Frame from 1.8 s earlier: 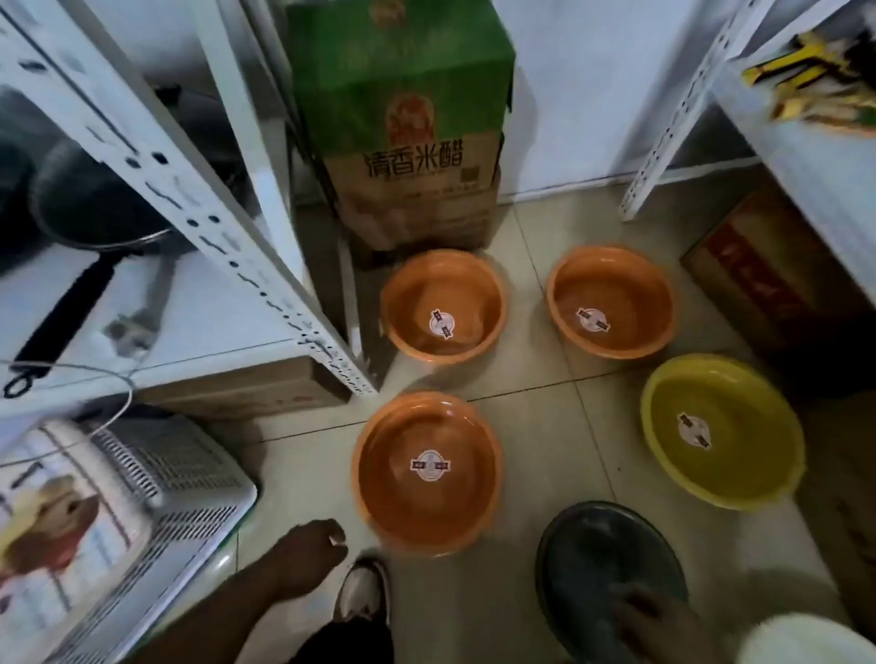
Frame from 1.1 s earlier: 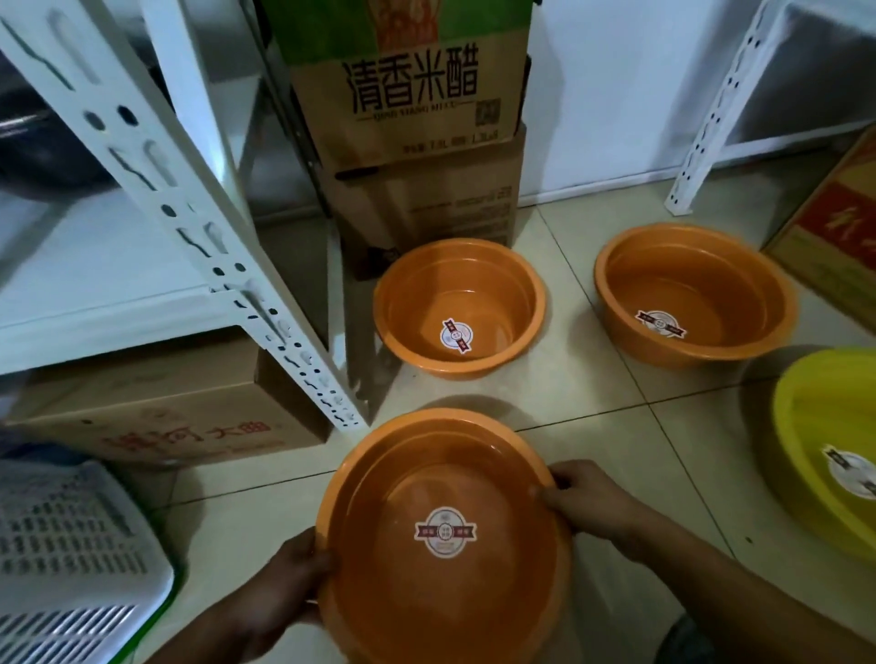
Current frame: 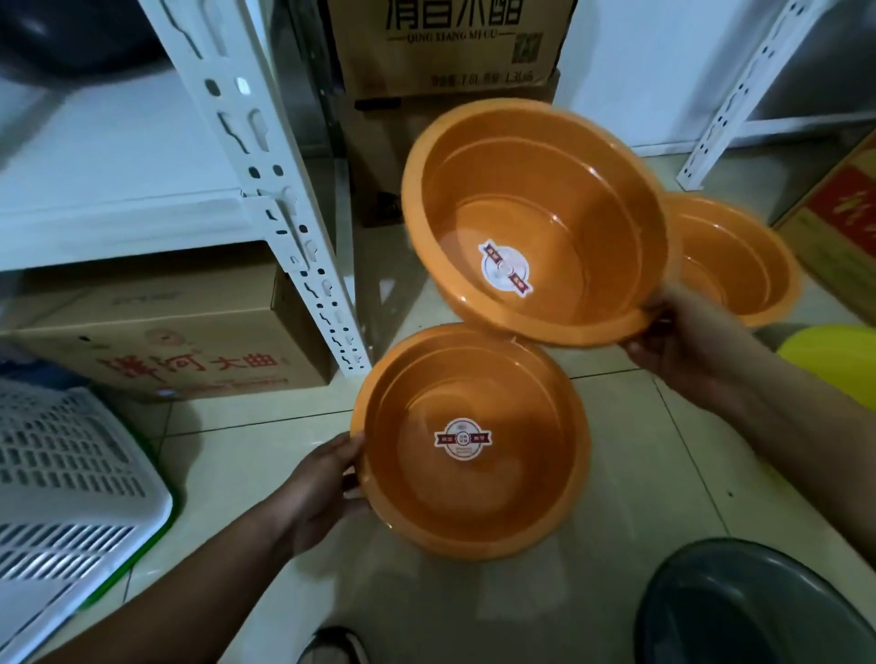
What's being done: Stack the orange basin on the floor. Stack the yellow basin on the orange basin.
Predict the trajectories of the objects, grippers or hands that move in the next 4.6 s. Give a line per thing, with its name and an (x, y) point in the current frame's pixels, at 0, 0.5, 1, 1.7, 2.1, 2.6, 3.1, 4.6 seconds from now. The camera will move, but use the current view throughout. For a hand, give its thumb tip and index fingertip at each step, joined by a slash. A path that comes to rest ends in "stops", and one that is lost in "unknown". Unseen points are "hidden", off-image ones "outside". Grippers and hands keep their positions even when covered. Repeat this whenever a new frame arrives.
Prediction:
orange plastic basin: (539, 222) (481, 429) (479, 434) (496, 421) (523, 402) hidden hidden hidden
orange plastic basin: (725, 263) (725, 263) (725, 263) (725, 263) (708, 224) (560, 366) (550, 380) (645, 389)
yellow plastic basin: (832, 367) (832, 367) (832, 367) (832, 367) (832, 367) (832, 367) (832, 367) outside
left hand: (360, 427)/(385, 433) (357, 412)/(390, 429) (387, 434)/(390, 423) (424, 425)/(409, 423) (463, 425)/(452, 427) (439, 358)/(468, 381) (467, 380)/(471, 371) (585, 336)/(590, 357)
right hand: (633, 302)/(622, 295) (594, 435)/(597, 435) (620, 398)/(627, 394) (697, 300)/(691, 313) (733, 286)/(731, 280) (681, 408)/(662, 413) (631, 421)/(640, 396) outside

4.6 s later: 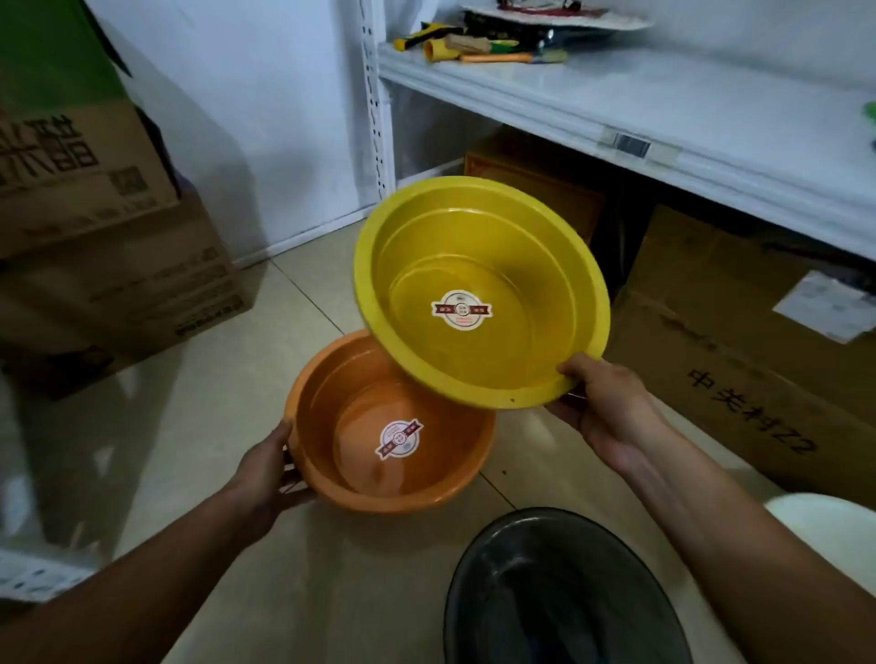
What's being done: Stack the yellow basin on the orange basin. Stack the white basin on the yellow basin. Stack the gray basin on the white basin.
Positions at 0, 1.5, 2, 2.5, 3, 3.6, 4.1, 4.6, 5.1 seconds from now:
yellow plastic basin: (480, 292) (480, 389) (491, 393) (473, 401) (502, 474) stops
white plastic basin: (828, 541) outside outside (698, 369) (526, 387) stops
gray translucent basin: (564, 596) (564, 596) (564, 596) (564, 596) (564, 596) (564, 596) (556, 624) (506, 593) (504, 354)
left hand: (289, 419)/(312, 432) (424, 424)/(418, 408) (439, 434)/(430, 419) (437, 425)/(442, 422) (413, 391)/(433, 410) (432, 408)/(434, 419) (453, 634)/(453, 644) (373, 562)/(382, 568) (395, 350)/(415, 344)
right hand: (559, 366)/(553, 364) outside outside (720, 499)/(705, 489) (580, 441)/(577, 456) (590, 449)/(590, 464) (670, 660)/(664, 662) (666, 619)/(640, 608) (635, 369)/(609, 346)

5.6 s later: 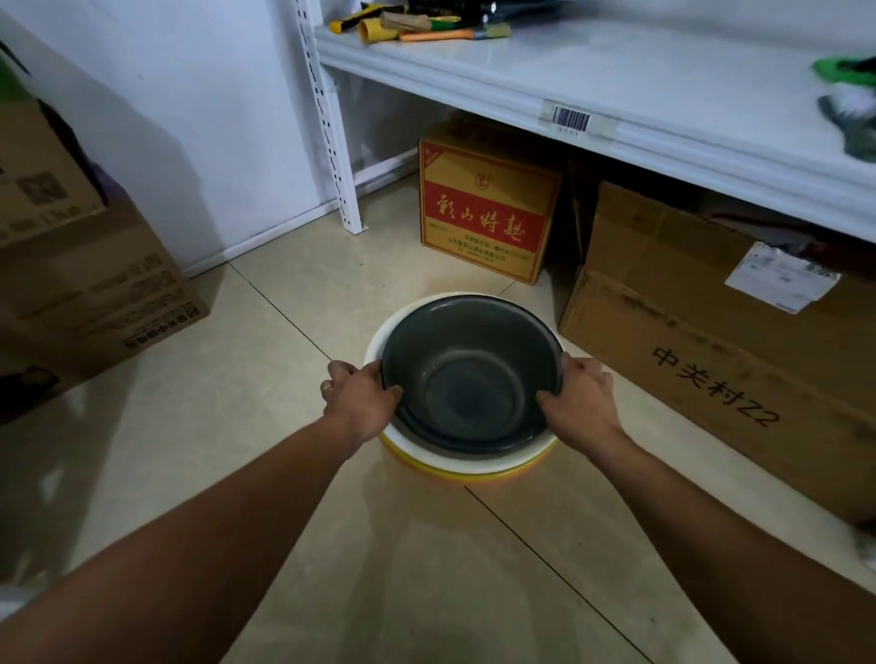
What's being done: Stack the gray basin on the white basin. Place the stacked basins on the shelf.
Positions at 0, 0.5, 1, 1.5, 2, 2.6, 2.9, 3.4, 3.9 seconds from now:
orange plastic basin: hidden hidden hidden hidden (623, 90) (665, 46) (675, 16) outside outside
yellow plastic basin: (468, 474) (466, 476) (463, 478) (452, 341) outside outside outside outside outside
white plastic basin: (468, 463) (468, 463) (465, 467) (456, 318) outside outside outside outside outside
gray translucent basin: (472, 375) (467, 377) (465, 381) (453, 194) outside outside outside outside outside
left hand: (394, 389)/(386, 371) (371, 404)/(373, 404) (385, 423)/(398, 424) (315, 246)/(341, 245) outside outside outside outside outside
right hand: (541, 398)/(547, 375) (549, 410)/(546, 412) (544, 428)/(531, 431) (577, 265)/(555, 279) outside outside (683, 34)/outside (635, 37)/outside (664, 25)/outside

